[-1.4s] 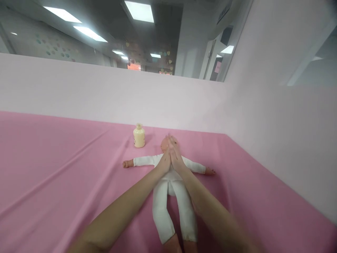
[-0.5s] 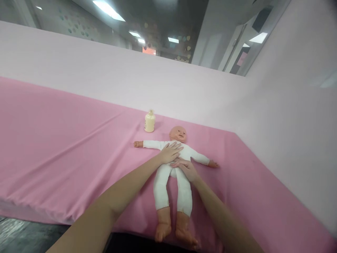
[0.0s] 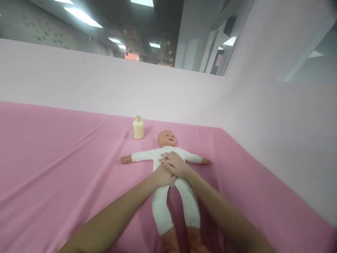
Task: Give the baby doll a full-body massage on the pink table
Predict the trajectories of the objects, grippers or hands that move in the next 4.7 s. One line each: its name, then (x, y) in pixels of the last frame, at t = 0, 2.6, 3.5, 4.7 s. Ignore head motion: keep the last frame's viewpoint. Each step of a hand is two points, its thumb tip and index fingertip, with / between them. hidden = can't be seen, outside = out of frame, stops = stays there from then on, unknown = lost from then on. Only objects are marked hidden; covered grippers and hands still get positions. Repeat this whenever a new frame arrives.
left hand: (176, 173)/(182, 166) (174, 168)/(179, 160) (168, 160)/(170, 151) (171, 163)/(177, 158)
right hand: (167, 163)/(160, 159) (213, 166)/(210, 160) (181, 161)/(178, 151) (176, 164)/(179, 169)

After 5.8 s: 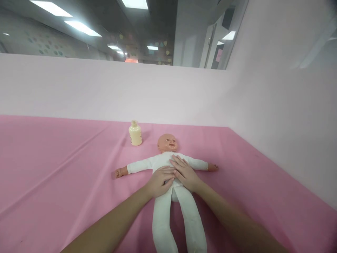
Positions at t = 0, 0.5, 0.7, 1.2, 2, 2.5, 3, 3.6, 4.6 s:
left hand: (173, 179)/(181, 181) (165, 165)/(165, 154) (169, 171)/(173, 157) (170, 173)/(176, 166) (168, 169)/(173, 161) (160, 164)/(158, 156) (156, 161)/(153, 154) (167, 168)/(167, 156) (166, 167)/(168, 156)
right hand: (175, 171)/(170, 161) (179, 172)/(174, 169) (175, 183)/(165, 176) (180, 172)/(173, 166) (181, 163)/(179, 155) (191, 161)/(192, 158) (191, 160)/(191, 155) (173, 170)/(171, 158) (172, 179)/(172, 194)

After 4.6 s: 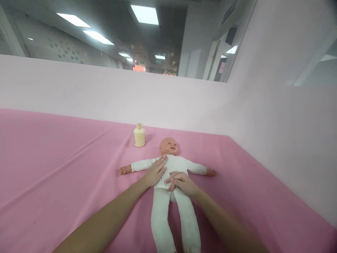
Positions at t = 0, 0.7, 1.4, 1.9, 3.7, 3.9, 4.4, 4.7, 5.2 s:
left hand: (166, 168)/(168, 158) (169, 185)/(182, 189) (159, 165)/(158, 158) (158, 166)/(159, 166) (149, 157)/(144, 146) (153, 165)/(162, 156) (155, 160)/(154, 151) (153, 160)/(150, 151) (154, 165)/(159, 153)
right hand: (171, 178)/(170, 192) (172, 172)/(166, 168) (186, 166)/(186, 160) (187, 166)/(188, 169) (191, 165)/(198, 154) (188, 169)/(181, 159) (188, 164)/(190, 155) unknown

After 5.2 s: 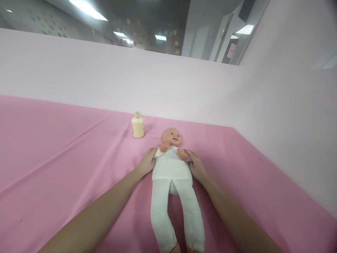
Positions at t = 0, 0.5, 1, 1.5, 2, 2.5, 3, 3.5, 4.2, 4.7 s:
left hand: (154, 158)/(160, 145) (148, 148)/(143, 141) (152, 156)/(162, 147) (151, 149)/(148, 141) (144, 145)/(133, 136) (152, 153)/(158, 142) (152, 156)/(162, 146) unknown

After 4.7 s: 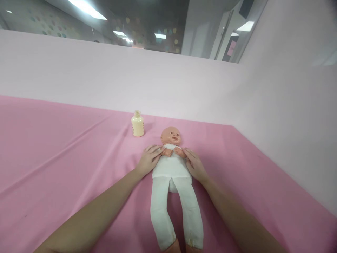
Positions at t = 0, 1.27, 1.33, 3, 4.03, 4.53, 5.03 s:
left hand: (160, 154)/(166, 148) (155, 148)/(157, 141) (156, 150)/(160, 143) (153, 148)/(148, 137) (152, 149)/(148, 139) (148, 145)/(143, 140) (155, 152)/(158, 141)
right hand: (189, 160)/(183, 149) (199, 153)/(201, 142) (196, 154)/(196, 144) unknown

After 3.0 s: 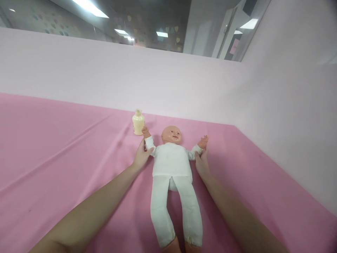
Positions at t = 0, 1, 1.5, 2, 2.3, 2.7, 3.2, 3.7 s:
left hand: (153, 147)/(149, 136) (153, 148)/(149, 138) (149, 144)/(143, 138) (156, 151)/(158, 140) (156, 153)/(162, 144) (156, 150)/(157, 140) (151, 146)/(147, 141) unknown

